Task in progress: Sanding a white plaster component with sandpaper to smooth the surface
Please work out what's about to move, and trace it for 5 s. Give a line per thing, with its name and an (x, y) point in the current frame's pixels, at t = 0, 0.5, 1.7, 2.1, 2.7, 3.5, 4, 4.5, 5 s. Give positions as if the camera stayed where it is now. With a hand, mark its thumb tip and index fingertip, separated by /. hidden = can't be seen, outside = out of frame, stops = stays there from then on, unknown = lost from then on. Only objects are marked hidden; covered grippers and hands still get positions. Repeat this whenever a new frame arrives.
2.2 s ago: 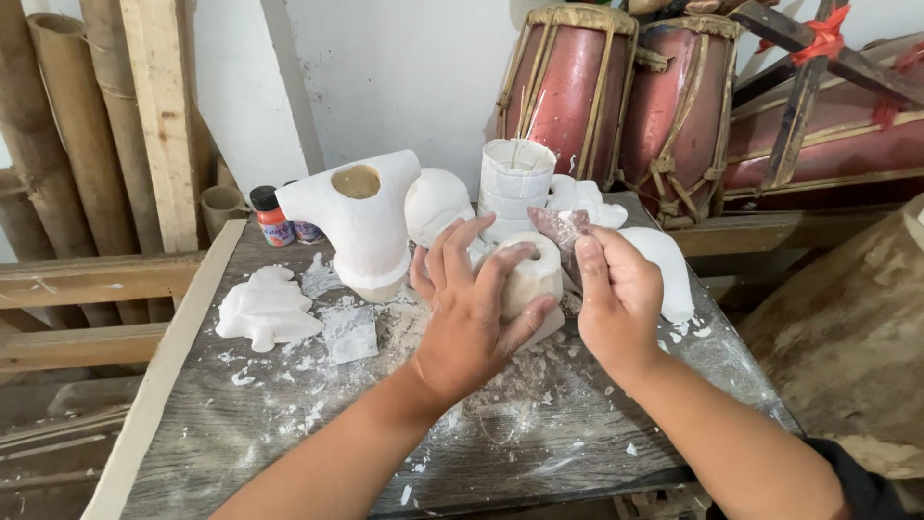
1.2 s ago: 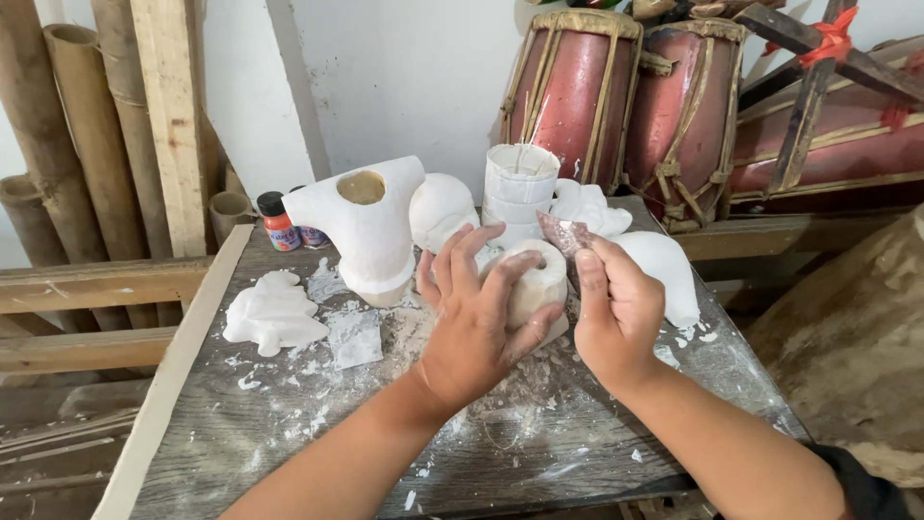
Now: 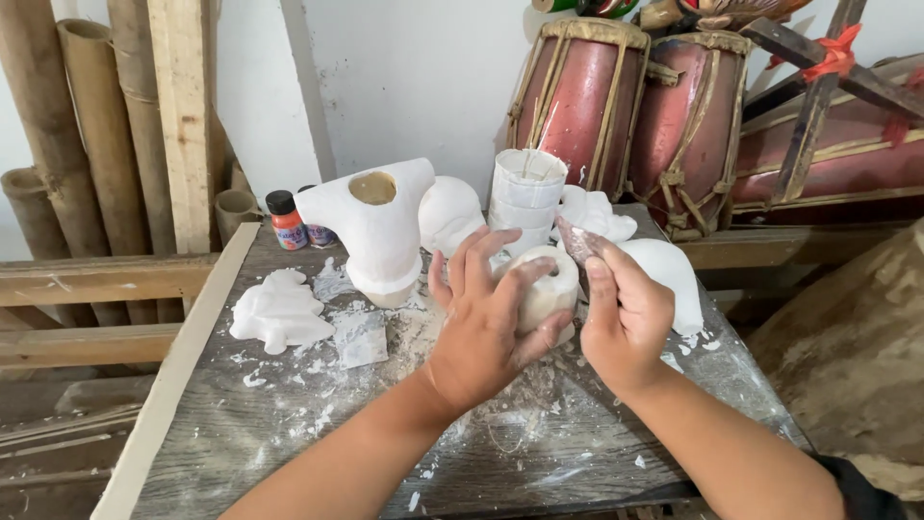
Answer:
right hand: (599, 264)/(586, 241) (577, 249)/(562, 231) (577, 249)/(567, 230) (577, 250)/(563, 232) (581, 259)/(569, 235) (593, 265)/(586, 242) (590, 263)/(580, 236) (580, 250)/(571, 230) (598, 257)/(588, 231)

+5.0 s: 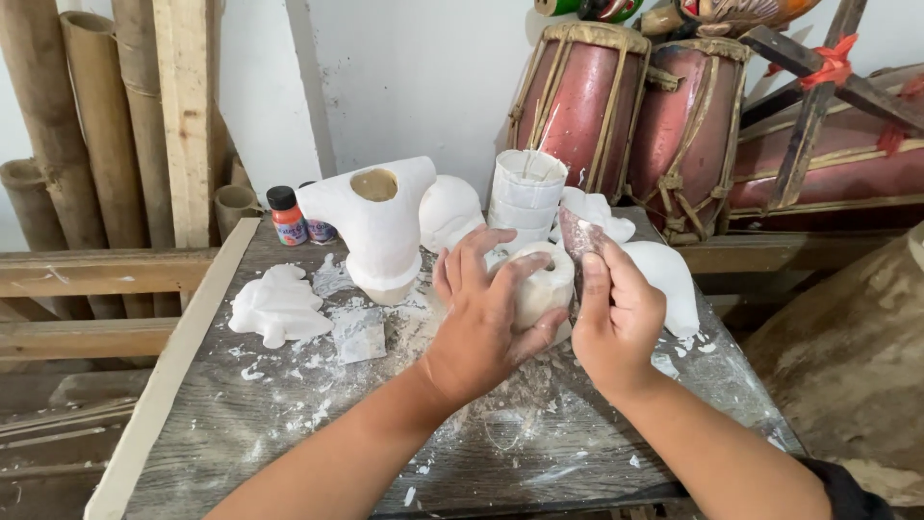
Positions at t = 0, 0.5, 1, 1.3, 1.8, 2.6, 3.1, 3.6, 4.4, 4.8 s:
right hand: (598, 258)/(588, 231) (581, 252)/(572, 230) (590, 252)/(577, 225) (592, 254)/(582, 228) (581, 250)/(570, 230) (593, 263)/(587, 239) (581, 246)/(573, 226) (584, 246)/(571, 226) (590, 247)/(581, 227) (593, 257)/(584, 229)

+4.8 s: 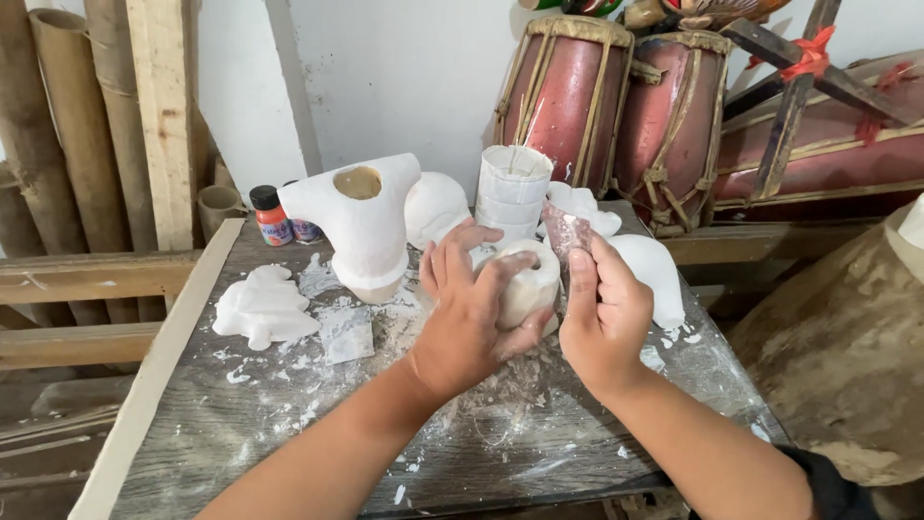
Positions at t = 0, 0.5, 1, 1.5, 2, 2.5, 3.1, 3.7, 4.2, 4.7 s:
reddish sandpaper with gray-blue backing: (564, 235) (544, 235) (564, 235) (546, 233) (554, 233) (556, 237) (559, 238) (550, 237) stops
left hand: (550, 313)/(529, 261) (543, 307)/(524, 252) (545, 309)/(524, 258) (542, 310)/(522, 255) (543, 312)/(527, 259) (546, 314)/(525, 260) (545, 311)/(524, 260) (541, 307)/(521, 253) (539, 307)/(487, 227) (556, 325)/(499, 231)
right hand: (579, 254)/(569, 226) (561, 249)/(559, 230) (576, 262)/(573, 242) (564, 246)/(554, 225) (574, 254)/(565, 233) (579, 253)/(567, 227) (571, 252)/(568, 229) (565, 250)/(558, 225) (556, 251)/(552, 221) (561, 252)/(547, 223)

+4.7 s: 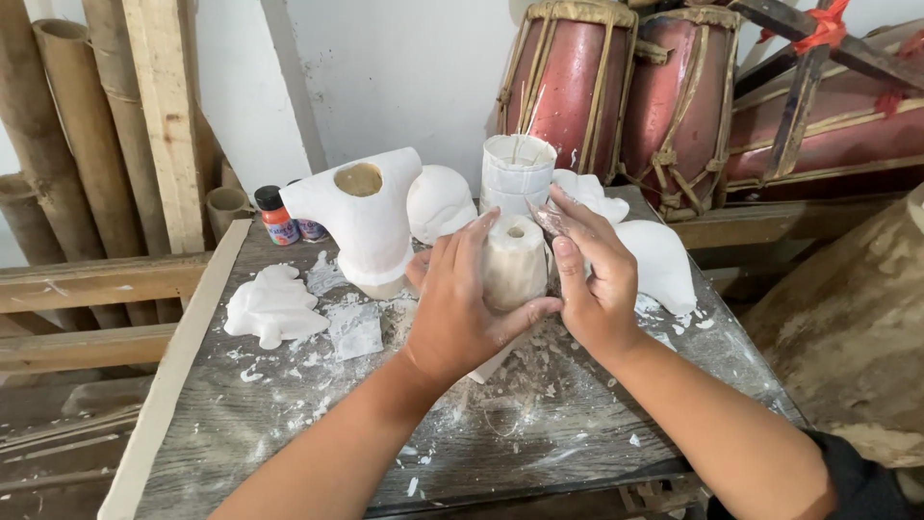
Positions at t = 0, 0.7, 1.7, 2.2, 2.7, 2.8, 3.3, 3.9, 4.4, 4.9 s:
white torso-shaped piece with small hole: (510, 283) (509, 286) (510, 287) (502, 285) (508, 289) (510, 290) (512, 295) (507, 298) stops
reddish sandpaper with gray-blue backing: (549, 224) (565, 231) (561, 221) (537, 263) (549, 231) (547, 232) (557, 240) (555, 240) (552, 247) (559, 256)
left hand: (559, 309)/(497, 216) (548, 304)/(490, 222) (539, 302)/(488, 224) (533, 302)/(486, 222) (539, 303)/(490, 210) (546, 303)/(507, 219) (528, 287)/(515, 223) (529, 298)/(490, 227) (501, 275)/(488, 226) (478, 259)/(493, 230)
right hand: (559, 235)/(544, 205) (559, 234)/(554, 207) (563, 233)/(546, 214) (537, 285)/(519, 265) (555, 248)/(550, 242) (552, 249)/(545, 237) (559, 244)/(551, 231) (555, 251)/(544, 235) (549, 254)/(545, 240) (545, 261)/(547, 240)

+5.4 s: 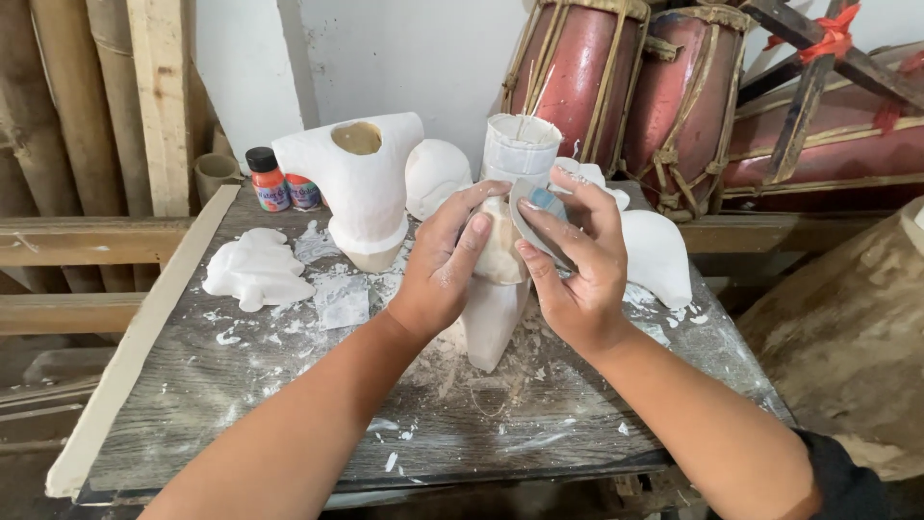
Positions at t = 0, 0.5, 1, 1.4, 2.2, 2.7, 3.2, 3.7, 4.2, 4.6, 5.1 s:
reddish sandpaper with gray-blue backing: (537, 217) (527, 211) (528, 219) (517, 240) (512, 261) (516, 263) (494, 289) (523, 256) (496, 286) (524, 249) (496, 288)
right hand: (524, 240)/(524, 204) (511, 241)/(513, 197) (527, 248)/(515, 216) (532, 264)/(520, 239) (529, 277)/(515, 279) (532, 276)/(522, 278) (510, 301)/(500, 301) (536, 271)/(518, 267) (521, 298)/(506, 296) (555, 273)/(531, 268) (517, 299)/(503, 297)

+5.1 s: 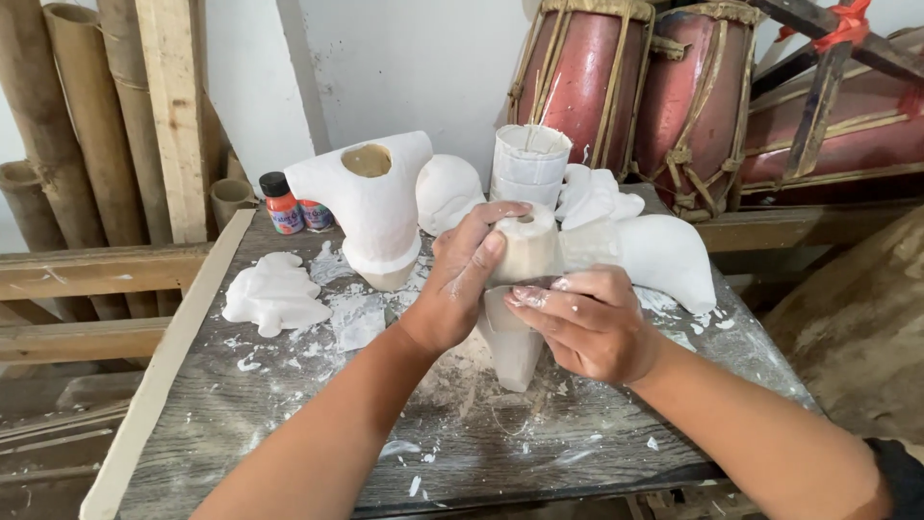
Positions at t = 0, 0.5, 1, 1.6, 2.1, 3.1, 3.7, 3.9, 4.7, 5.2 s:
reddish sandpaper with gray-blue backing: (511, 308) (525, 284) (592, 196) (562, 221) (559, 220) (542, 288) (523, 306) (514, 327) (540, 293) (517, 315)
left hand: (491, 236)/(528, 208) (497, 235)/(527, 212) (498, 247)/(525, 214) (524, 266)/(506, 195) (527, 269)/(505, 195) (497, 246)/(525, 207) (492, 238)/(525, 214) stops
right hand: (533, 318)/(519, 315) (551, 301)/(533, 300) (597, 219)/(585, 197) (559, 234)/(554, 217) (560, 234)/(553, 215) (551, 313)/(535, 296) (534, 320)/(520, 324) (518, 334)/(511, 335) (552, 305)/(532, 312) (530, 325)/(518, 326)

